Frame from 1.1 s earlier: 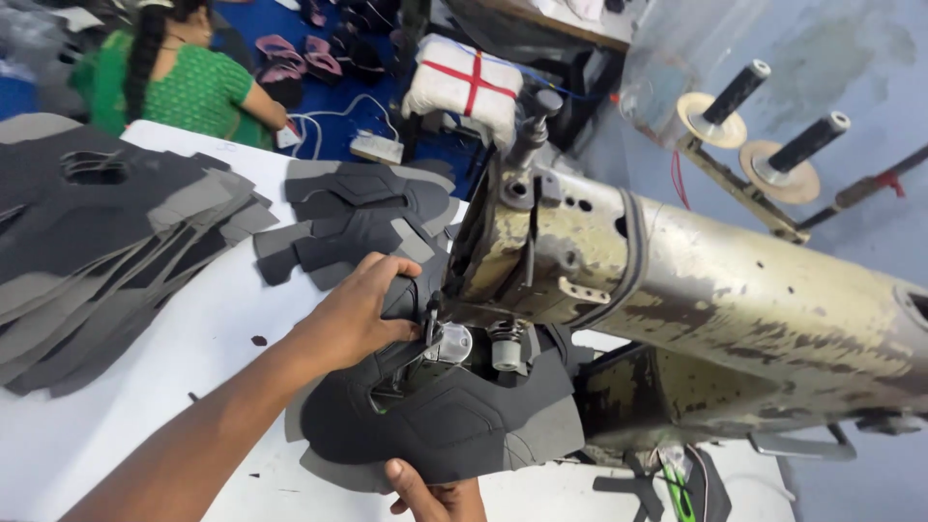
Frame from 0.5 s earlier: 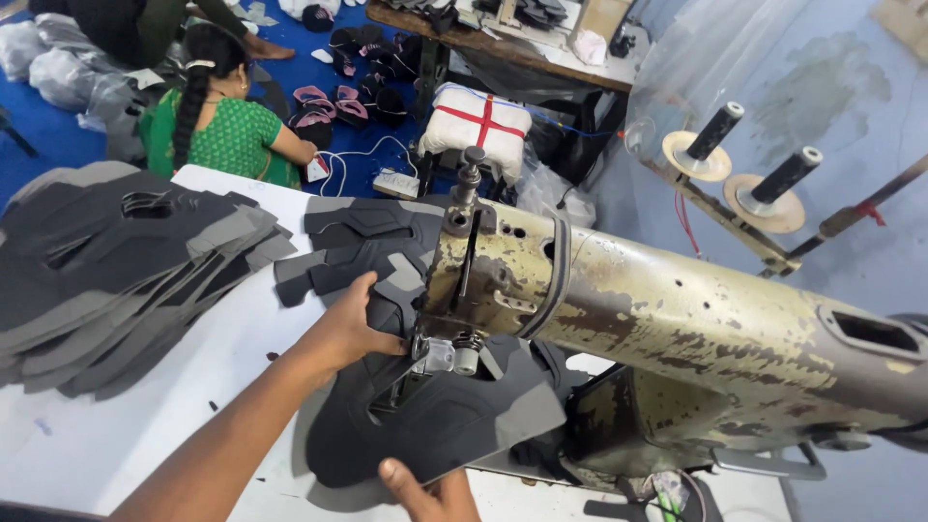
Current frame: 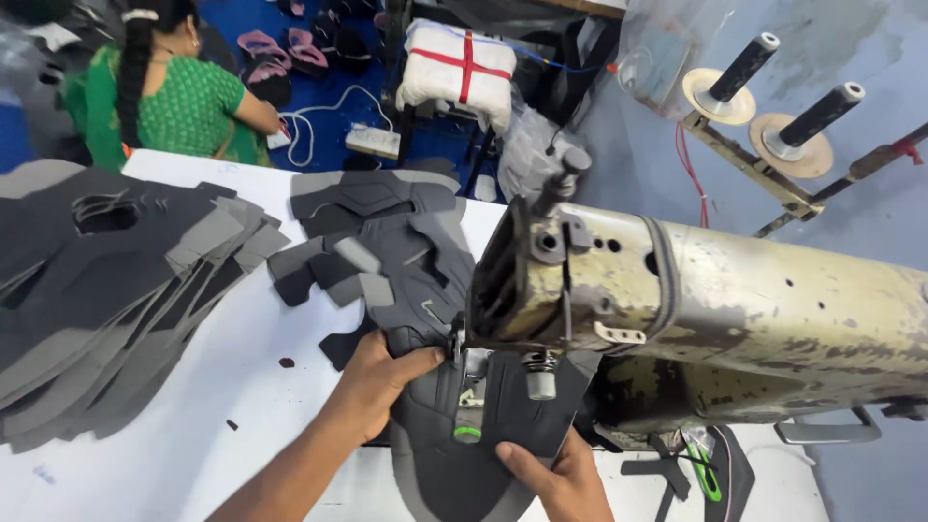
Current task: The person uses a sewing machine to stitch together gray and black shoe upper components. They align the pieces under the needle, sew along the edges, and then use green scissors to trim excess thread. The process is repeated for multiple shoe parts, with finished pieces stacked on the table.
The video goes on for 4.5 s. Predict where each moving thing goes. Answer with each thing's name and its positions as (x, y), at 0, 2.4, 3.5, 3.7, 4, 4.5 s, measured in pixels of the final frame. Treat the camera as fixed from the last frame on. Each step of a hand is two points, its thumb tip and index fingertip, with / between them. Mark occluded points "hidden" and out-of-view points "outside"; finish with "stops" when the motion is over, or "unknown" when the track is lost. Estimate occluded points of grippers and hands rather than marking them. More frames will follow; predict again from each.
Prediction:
gray and black shoe upper: (471, 403) (427, 396) (427, 396) (427, 396) (408, 398) (399, 393)
gray and black shoe upper: (403, 273) (324, 221) (337, 196) (367, 210) (357, 217) (357, 217)
green scissors: (467, 432) (397, 428) (344, 449) (377, 459) (403, 462) (403, 462)
left hand: (438, 356)/(440, 335) (307, 296)/(307, 280) (314, 259)/(311, 239) (406, 316)/(395, 281) (418, 428)/(415, 376) (411, 436)/(425, 377)
right hand: (500, 454)/(506, 428) (496, 446)/(428, 517) (391, 518)/outside outside/(419, 511) (462, 479)/(472, 462) (468, 419)/(473, 399)

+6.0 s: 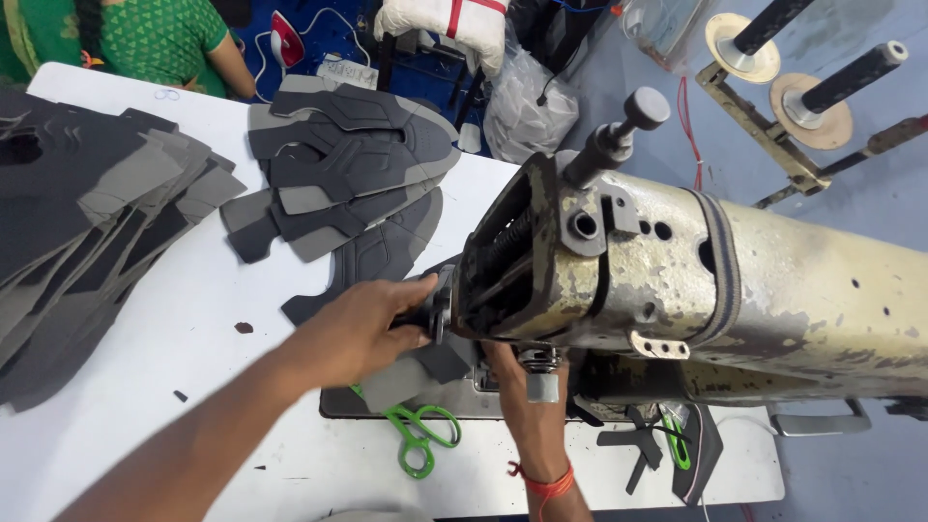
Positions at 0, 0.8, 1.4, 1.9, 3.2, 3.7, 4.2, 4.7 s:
gray and black shoe upper: (435, 348) (443, 345) (441, 333) (464, 340) (405, 281) stops
black Y-shaped overlay piece: hidden hidden hidden hidden (571, 393) (564, 385) (531, 420) (421, 434)
left hand: (426, 327)/(441, 265) (429, 352)/(418, 352) (429, 352)/(433, 355) (442, 351)/(433, 358) (421, 327)/(420, 321) (373, 434)/(374, 440) (435, 462)/(438, 435) (391, 424)/(399, 427)
right hand: (494, 335)/(485, 332) (484, 364)/(488, 339) (481, 366)/(487, 341) (482, 372)/(492, 338) (500, 428)/(501, 406) (559, 366)/(559, 339) (526, 423)/(531, 431) (425, 478)/(429, 469)

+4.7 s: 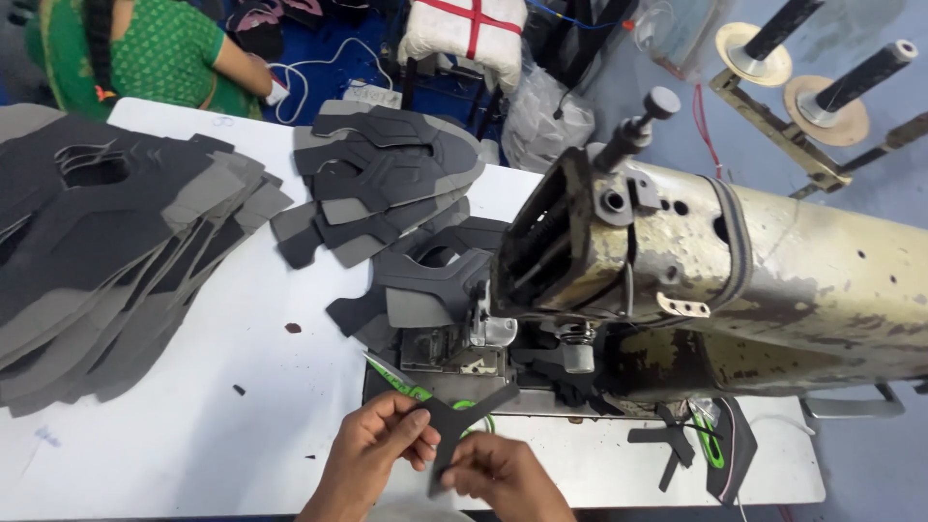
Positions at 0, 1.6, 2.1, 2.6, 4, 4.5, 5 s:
black Y-shaped overlay piece: (450, 422) hidden hidden hidden (524, 458) (478, 454) (457, 434)
gray and black shoe upper: (94, 218) outside (443, 415) (553, 463) (464, 465) stops
left hand: (419, 415)/(427, 418) outside (346, 462)/(357, 421) (503, 469)/(499, 439) (424, 419)/(423, 421) (417, 413)/(432, 402) (435, 428)/(435, 403)

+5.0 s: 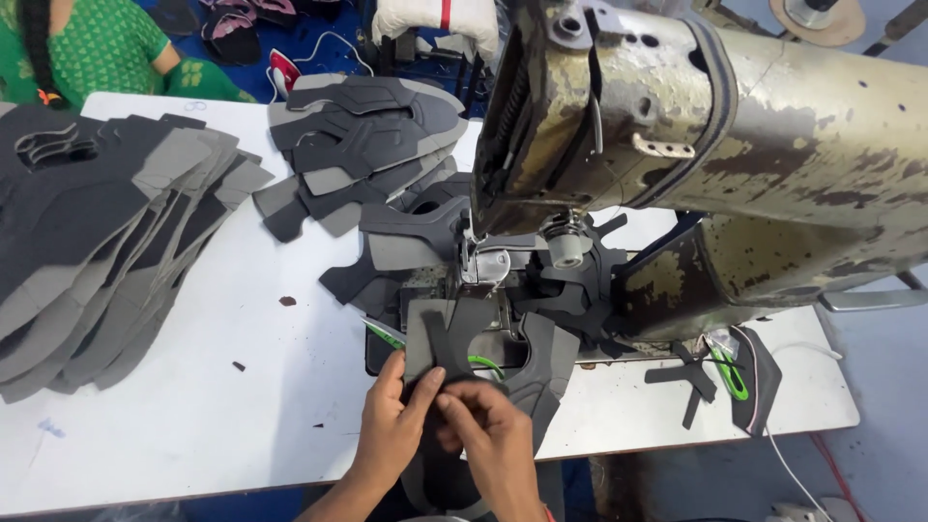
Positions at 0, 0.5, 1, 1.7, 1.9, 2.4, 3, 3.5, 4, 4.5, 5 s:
black Y-shaped overlay piece: (457, 370) (458, 366) (447, 359) (450, 361) (456, 363) (456, 361) (460, 355) (430, 354) (416, 351) (416, 352) (422, 357)
gray and black shoe upper: (471, 413) (465, 407) (462, 399) (469, 409) (476, 411) (477, 412) (474, 403) (456, 398) (444, 394) stops
left hand: (436, 372)/(436, 352) (445, 379)/(427, 340) (441, 376)/(431, 349) (431, 384)/(428, 369) (438, 383)/(433, 372) (441, 376)/(434, 359) (432, 370)/(436, 366) (430, 374)/(422, 365) (414, 369)/(410, 367) (416, 371)/(401, 373) (421, 381)/(389, 392)
right hand: (452, 402)/(459, 386) (481, 387)/(490, 374) (460, 388)/(466, 365) (506, 395)/(486, 383) (504, 402)/(487, 388) (483, 405)/(481, 380) (487, 401)/(489, 372) (480, 390)/(468, 375) (483, 391)/(463, 382) stops

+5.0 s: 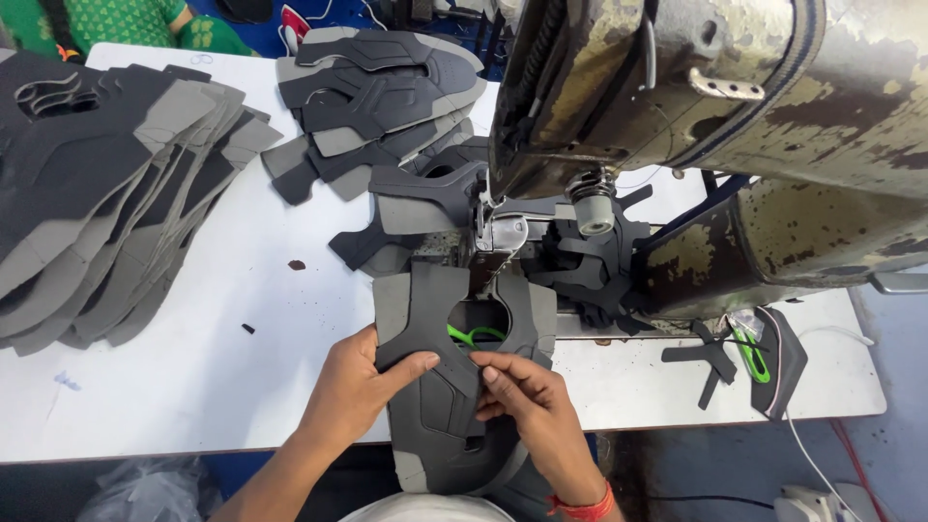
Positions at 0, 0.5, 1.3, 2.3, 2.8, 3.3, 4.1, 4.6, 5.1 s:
black Y-shaped overlay piece: (434, 335) (433, 336) (446, 348) (509, 343) (503, 338) (478, 344) (480, 333) (480, 310) (482, 302)
gray and black shoe upper: (460, 380) (460, 383) (468, 395) (522, 399) (518, 395) (500, 392) (496, 354) (494, 328) (493, 323)
left hand: (433, 360)/(399, 370) (434, 362)/(401, 371) (445, 379)/(425, 371) (466, 339)/(450, 271) (460, 339)/(443, 272) (461, 315)/(466, 287) (468, 292)/(468, 291) (476, 253)/(466, 263) (479, 247)/(470, 247)
right hand: (491, 370)/(471, 358) (487, 372)/(469, 359) (480, 388)/(469, 369) (542, 384)/(531, 363) (534, 384)/(524, 363) (510, 400)/(510, 369) (514, 386)/(511, 348) (519, 366)/(516, 327) (514, 358)/(512, 319)

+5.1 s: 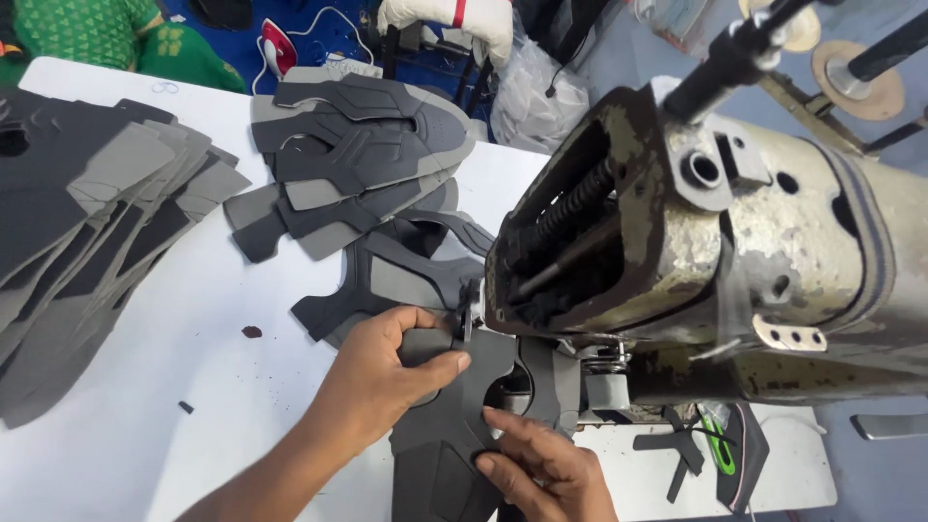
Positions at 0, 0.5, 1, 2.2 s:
black Y-shaped overlay piece: (461, 406) (463, 389) (466, 369) (443, 368)
gray and black shoe upper: (471, 432) (474, 423) (475, 414) (401, 437)
left hand: (465, 357)/(454, 349) (462, 354)/(434, 307) (435, 380)/(400, 329) (459, 374)/(425, 325)
right hand: (490, 464)/(490, 415) (497, 438)/(495, 388) (499, 415)/(496, 375) (463, 382)/(476, 359)

